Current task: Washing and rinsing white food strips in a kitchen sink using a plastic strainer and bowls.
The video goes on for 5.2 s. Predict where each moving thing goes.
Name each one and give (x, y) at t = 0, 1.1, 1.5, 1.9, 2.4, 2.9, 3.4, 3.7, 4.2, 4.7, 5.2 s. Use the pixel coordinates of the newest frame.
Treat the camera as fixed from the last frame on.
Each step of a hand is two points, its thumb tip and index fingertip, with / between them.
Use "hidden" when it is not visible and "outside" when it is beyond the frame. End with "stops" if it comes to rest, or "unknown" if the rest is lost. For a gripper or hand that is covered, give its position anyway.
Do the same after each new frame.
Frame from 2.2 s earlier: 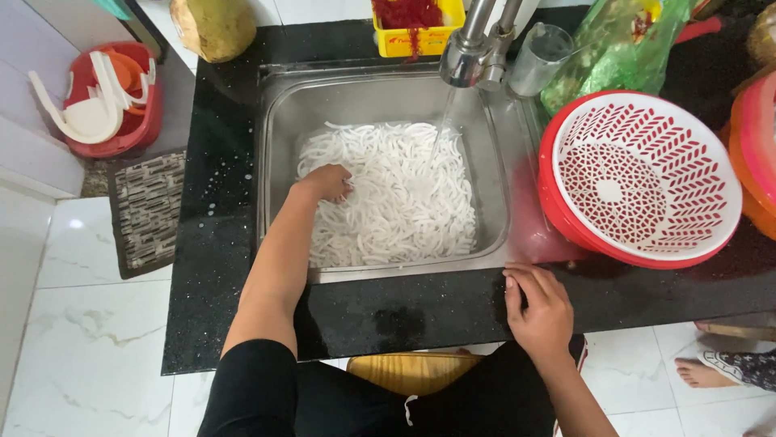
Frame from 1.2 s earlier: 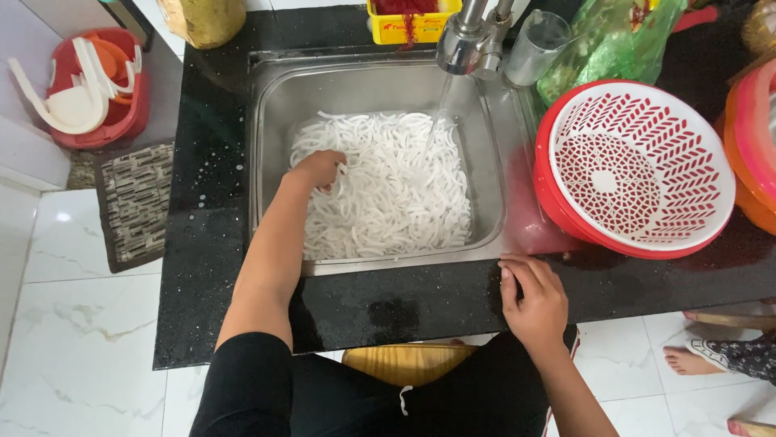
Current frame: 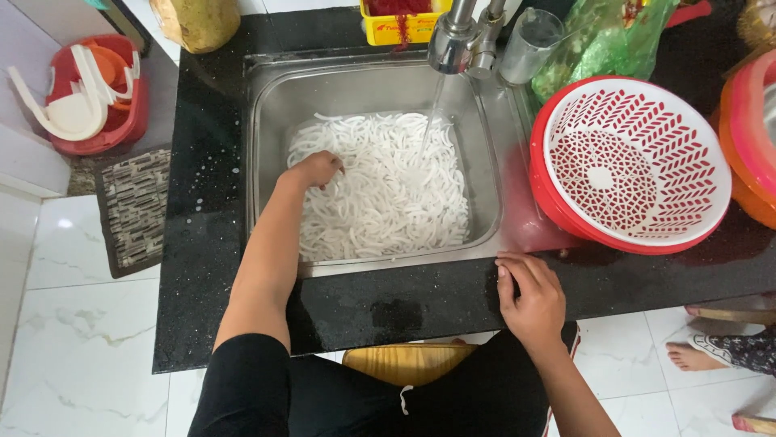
left hand: (338, 163)/(338, 167) (350, 157)/(346, 166) (342, 171)/(343, 170) (337, 168)/(340, 164) (381, 206)/(370, 156) (408, 239)/(424, 221) (353, 201)/(351, 190) (336, 184)/(326, 158) (398, 247)/(402, 223) (428, 218)/(428, 213) (438, 217)/(443, 185)

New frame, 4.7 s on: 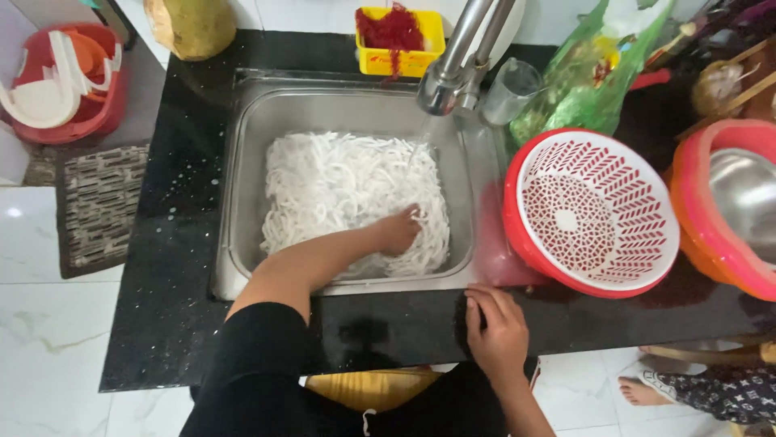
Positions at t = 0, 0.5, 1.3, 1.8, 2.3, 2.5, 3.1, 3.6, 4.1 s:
pile of white food strips: (355, 198) (352, 197) (355, 203) (363, 208) (362, 205) (359, 205) (346, 206) stops
metal faucet handle: (467, 102) (467, 102) (467, 102) (467, 102) (467, 102) (467, 102) (475, 114) (474, 116) (490, 91)
left hand: (406, 245)/(406, 239) (414, 244)/(421, 213) (330, 195)/(324, 167) (326, 229)/(336, 207) (364, 263)/(367, 233) (353, 253)/(355, 220) (358, 246)/(362, 214) (353, 245)/(350, 219) (357, 240)/(360, 212)
right hand: (473, 299)/(468, 294) (477, 299)/(471, 292) (478, 300)/(473, 293) (478, 298)/(472, 291) (459, 263)/(461, 256) (463, 160)/(464, 150) (464, 114)/(477, 109) (463, 123)/(466, 126) (480, 94)/(479, 103)

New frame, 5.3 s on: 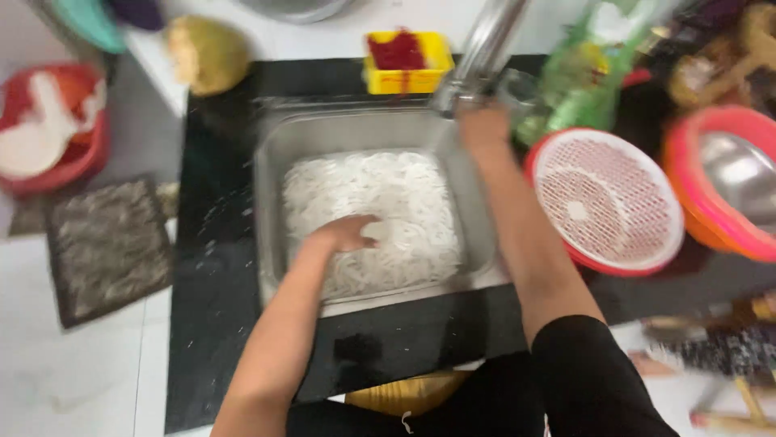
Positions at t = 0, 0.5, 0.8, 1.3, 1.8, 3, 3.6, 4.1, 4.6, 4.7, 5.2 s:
pile of white food strips: (372, 218) (404, 193) (388, 198) (361, 206) (366, 213) stops
left hand: (381, 242)/(379, 219) (379, 270)/(394, 232) unknown
right hand: (466, 122)/(473, 114) (447, 268)/(456, 260) unknown

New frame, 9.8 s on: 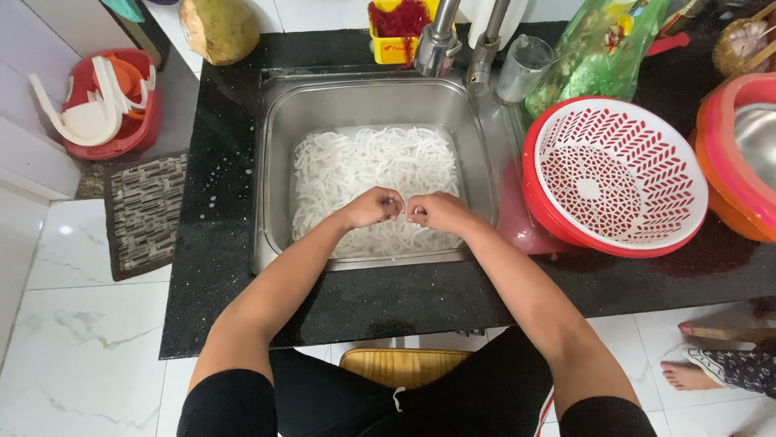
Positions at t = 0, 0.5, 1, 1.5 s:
left hand: (398, 208)/(404, 211) (394, 209)/(397, 212) (370, 231)/(362, 198) (391, 229)/(387, 225)
right hand: (412, 221)/(413, 220) (411, 222)/(412, 220) (414, 238)/(419, 232) (415, 236)/(421, 232)

